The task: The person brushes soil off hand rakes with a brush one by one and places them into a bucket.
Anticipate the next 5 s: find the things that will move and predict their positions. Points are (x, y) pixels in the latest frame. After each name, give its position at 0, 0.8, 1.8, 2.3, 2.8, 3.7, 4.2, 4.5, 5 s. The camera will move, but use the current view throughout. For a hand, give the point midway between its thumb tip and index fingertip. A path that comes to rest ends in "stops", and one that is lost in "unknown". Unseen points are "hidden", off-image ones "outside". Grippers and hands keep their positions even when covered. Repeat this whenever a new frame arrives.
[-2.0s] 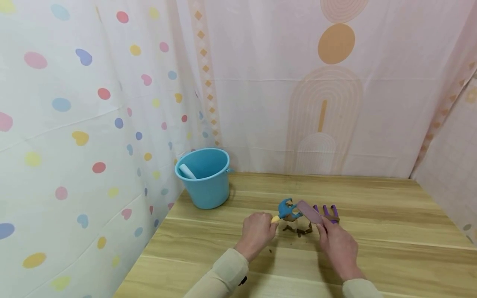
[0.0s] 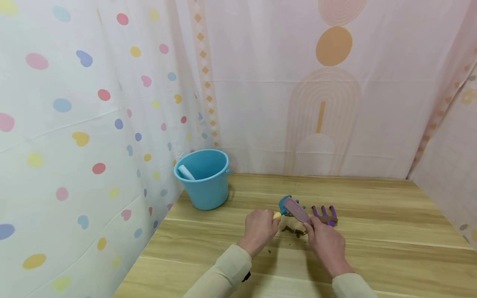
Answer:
pink cleaning brush: (299, 213) (300, 212) (302, 213) (302, 213) (317, 215) (302, 215) stops
right hand: (295, 224) (297, 220) (298, 223) (298, 223) (312, 223) (298, 224) (299, 224) (299, 223) (302, 222)

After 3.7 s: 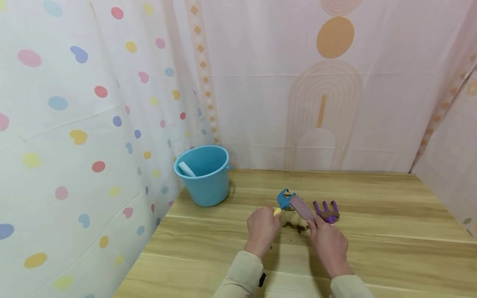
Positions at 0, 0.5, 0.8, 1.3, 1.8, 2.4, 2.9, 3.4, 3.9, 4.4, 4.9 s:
pink cleaning brush: (303, 210) (304, 209) (305, 210) (307, 209) (312, 205) (305, 209) (304, 208) (310, 200) (302, 207) (305, 206) (313, 204)
right hand: (299, 220) (300, 219) (300, 219) (303, 218) (306, 214) (300, 217) (300, 216) (303, 214) (299, 218) (301, 218) (308, 215)

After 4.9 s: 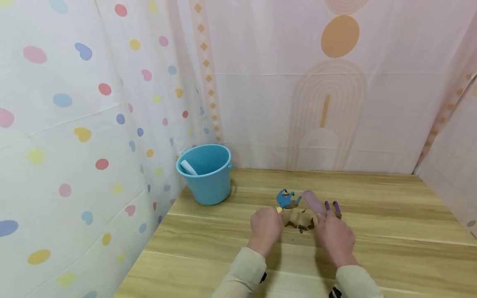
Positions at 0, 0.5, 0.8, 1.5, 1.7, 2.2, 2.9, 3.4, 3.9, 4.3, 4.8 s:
blue hand rake with yellow handle: (282, 203) (282, 203) (284, 204) (291, 209) (289, 207) (286, 203) (288, 206) (288, 209) (289, 205) stops
pink cleaning brush: (315, 204) (302, 208) (306, 209) (319, 209) (317, 205) (304, 207) (312, 201) (300, 209) (303, 204) (304, 204) (306, 203)
right hand: (310, 215) (298, 220) (303, 220) (312, 218) (312, 215) (302, 219) (306, 215) (296, 220) (300, 217) stops

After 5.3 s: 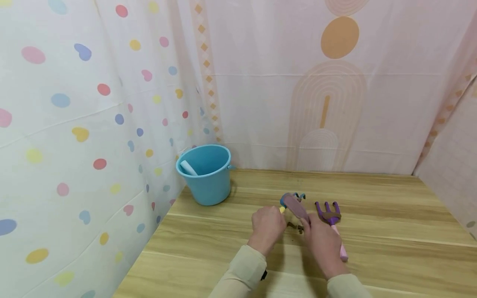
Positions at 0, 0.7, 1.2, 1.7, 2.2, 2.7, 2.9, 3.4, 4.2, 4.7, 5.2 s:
blue hand rake with yellow handle: (284, 204) (292, 210) (290, 208) (288, 205) (289, 205) (291, 207) (292, 209) (288, 207) stops
pink cleaning brush: (298, 209) (313, 207) (319, 200) (312, 206) (314, 206) (317, 206) (322, 205) (312, 205) (324, 209) (305, 203) (307, 205)
right hand: (294, 218) (308, 216) (311, 213) (307, 218) (308, 218) (311, 216) (315, 213) (309, 218) (318, 216) (302, 215) (304, 216)

